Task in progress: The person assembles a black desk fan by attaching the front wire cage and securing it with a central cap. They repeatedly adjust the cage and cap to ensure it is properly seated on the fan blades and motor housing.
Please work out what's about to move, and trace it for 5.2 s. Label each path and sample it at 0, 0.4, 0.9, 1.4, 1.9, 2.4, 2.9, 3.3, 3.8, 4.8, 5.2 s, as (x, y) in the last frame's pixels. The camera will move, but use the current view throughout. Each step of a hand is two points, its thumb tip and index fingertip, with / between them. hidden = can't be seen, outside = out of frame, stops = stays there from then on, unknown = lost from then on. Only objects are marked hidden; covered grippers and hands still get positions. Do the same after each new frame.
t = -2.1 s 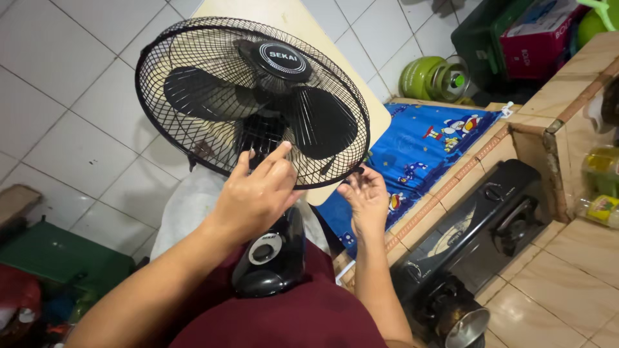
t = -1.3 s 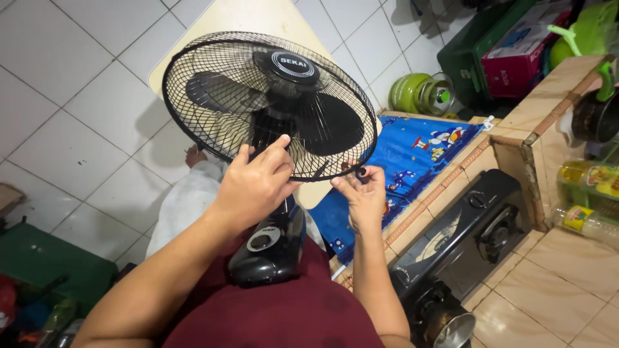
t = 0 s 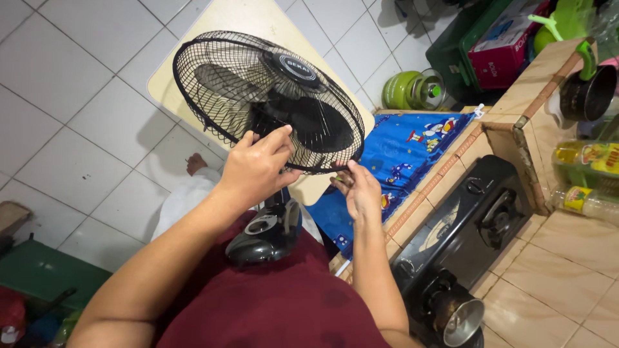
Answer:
black desk fan: (274, 118) (270, 115) (266, 116) (272, 115) (271, 113) (275, 112) (283, 116) (269, 107) (255, 110) (254, 109) (261, 109)
left hand: (295, 175)/(286, 155) (297, 175)/(285, 155) (297, 171)/(287, 147) (301, 169)/(284, 151) (293, 166)/(275, 154) (299, 167)/(272, 156) (300, 168)/(271, 154) (294, 166)/(270, 150) (291, 170)/(277, 144) (291, 170)/(278, 152) (293, 171)/(281, 148)
right hand: (353, 162)/(346, 165) (355, 165)/(348, 165) (359, 162)/(350, 166) (337, 169)/(355, 162) (334, 159)/(356, 153) (335, 157)/(356, 156) (342, 157)/(360, 159) (346, 168)/(361, 159) (342, 163)/(344, 155) (334, 168)/(338, 161) (339, 167)/(341, 158)

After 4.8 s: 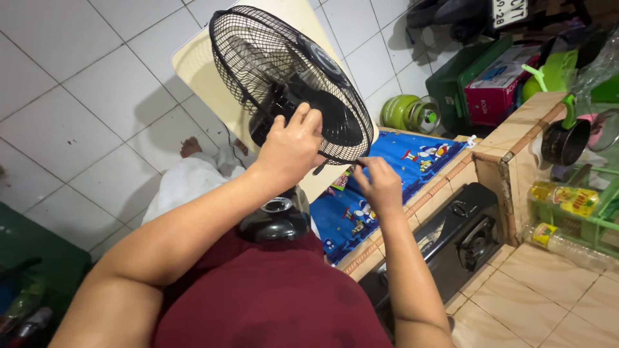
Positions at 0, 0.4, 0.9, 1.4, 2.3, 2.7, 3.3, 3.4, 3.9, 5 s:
black desk fan: (288, 102) (295, 103) (296, 103) (316, 113) (320, 120) (336, 110) (356, 109) (354, 109) (358, 109) (390, 123)
left hand: (321, 163)/(311, 144) (324, 164)/(316, 141) (321, 164)/(313, 144) (329, 160)/(313, 147) (317, 170)/(308, 157) (310, 165)/(303, 152) (278, 166)/(267, 151) (272, 162)/(262, 148) (267, 149)/(260, 129) (344, 166)/(346, 161)
right hand: (357, 166)/(363, 160) (360, 166)/(363, 157) (370, 169)/(362, 151) (370, 167)/(389, 157) (376, 154)/(353, 126) (388, 152)/(364, 130) (382, 155)/(380, 130) (375, 155)/(378, 130) (384, 149)/(384, 126) (393, 150)/(398, 132)

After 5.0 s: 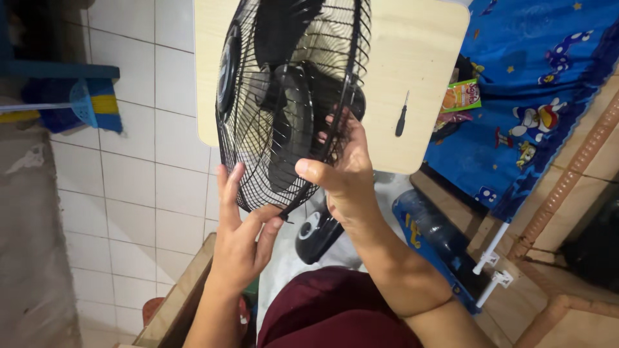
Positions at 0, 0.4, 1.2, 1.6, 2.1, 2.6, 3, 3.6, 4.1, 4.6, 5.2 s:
black desk fan: (295, 116) (293, 121) (291, 117) (297, 117) (308, 116) (302, 112) (312, 118) (306, 118) (303, 111) (290, 110) (273, 127)
left hand: (280, 217)/(277, 210) (294, 222)/(284, 217) (293, 221)/(288, 215) (295, 225)/(291, 218) (296, 227)/(290, 221) (284, 228)/(281, 224) (297, 232)/(288, 226) (297, 230)/(288, 230) (297, 222)/(289, 220) (305, 205)/(299, 204) (160, 226)/(157, 215)
right hand: (303, 166)/(325, 106) (309, 183)/(332, 104) (298, 225)/(343, 134) (298, 230)/(341, 148) (302, 236)/(351, 155) (297, 240)/(337, 164) (305, 247)/(353, 166) (297, 238)/(353, 162) (303, 230)/(346, 154) (308, 200)/(337, 138) (362, 127)/(344, 126)

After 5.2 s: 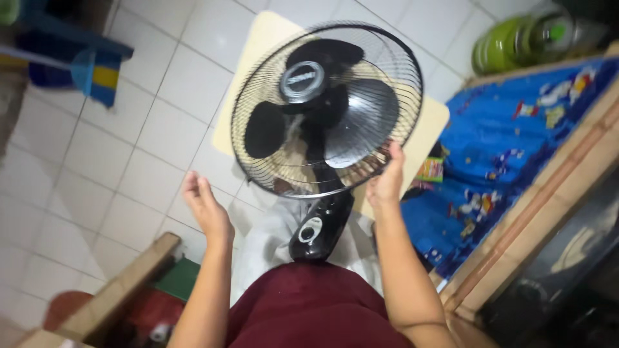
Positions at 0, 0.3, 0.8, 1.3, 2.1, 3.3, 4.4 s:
black desk fan: (324, 126) (312, 132) (291, 156) (276, 149) (248, 142) (234, 132) (241, 135)
left hand: (200, 179)/(193, 170) (239, 161)/(257, 160) (233, 159)/(238, 153) (243, 177)/(242, 172) (269, 172)/(254, 166) (263, 167)/(246, 156) (253, 160)/(257, 159)
right hand: (398, 145)/(380, 142) (397, 146)/(374, 151) (376, 180)/(354, 175) (353, 181)/(350, 179) (283, 203)/(302, 189) (284, 192)/(279, 178) (290, 183)/(283, 172)

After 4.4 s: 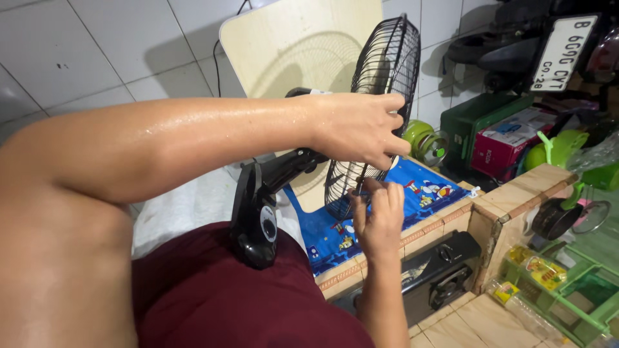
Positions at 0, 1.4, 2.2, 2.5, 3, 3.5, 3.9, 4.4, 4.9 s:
black desk fan: (358, 121) (361, 110) (363, 106) (364, 105) (360, 103) (361, 103) (359, 127) (320, 143) (308, 148)
left hand: (370, 157)/(369, 158) (373, 151)/(380, 149) (376, 154)/(375, 147) (375, 152)/(374, 146) (373, 149)/(377, 142) (374, 149)/(380, 143) (326, 142)/(337, 141) (299, 175)/(314, 173) (300, 141)/(288, 118)
right hand: (356, 192)/(366, 181) (371, 177)/(377, 171) (359, 184)/(374, 173) (367, 183)/(375, 170) (372, 174)/(376, 169) (373, 176)/(376, 165) (390, 206)/(410, 199) (354, 204)/(341, 198) (343, 210)/(337, 202)

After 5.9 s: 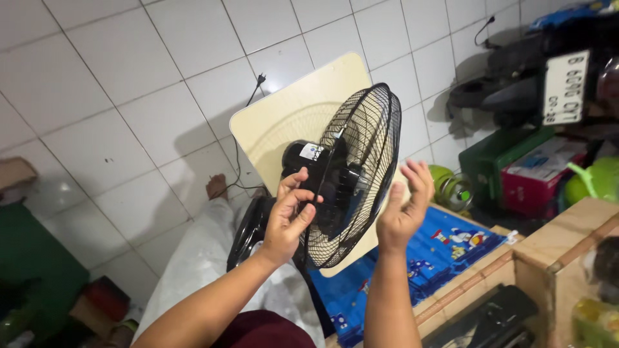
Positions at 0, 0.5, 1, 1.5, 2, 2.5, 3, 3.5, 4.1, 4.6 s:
black desk fan: (334, 179) (327, 177) (332, 174) (340, 177) (341, 176) (328, 163) (327, 170) (331, 178) (326, 176) (315, 173)
left hand: (312, 208)/(314, 203) (320, 200)/(324, 195) (333, 167)/(338, 164) (316, 201)/(302, 179) (307, 257)/(308, 234) (314, 234)/(324, 200) (293, 213)/(299, 181) (286, 224)/(291, 181) (280, 239)/(294, 190) (282, 233)/(288, 226)
right hand: (397, 184)/(402, 171) (353, 139)/(345, 127) (308, 252)/(330, 250) (320, 245)/(330, 242) (314, 250)/(332, 247) (297, 242)/(316, 234) (288, 236)/(292, 212) (278, 246)/(297, 227) (283, 240)/(296, 228) (279, 243)/(298, 233)

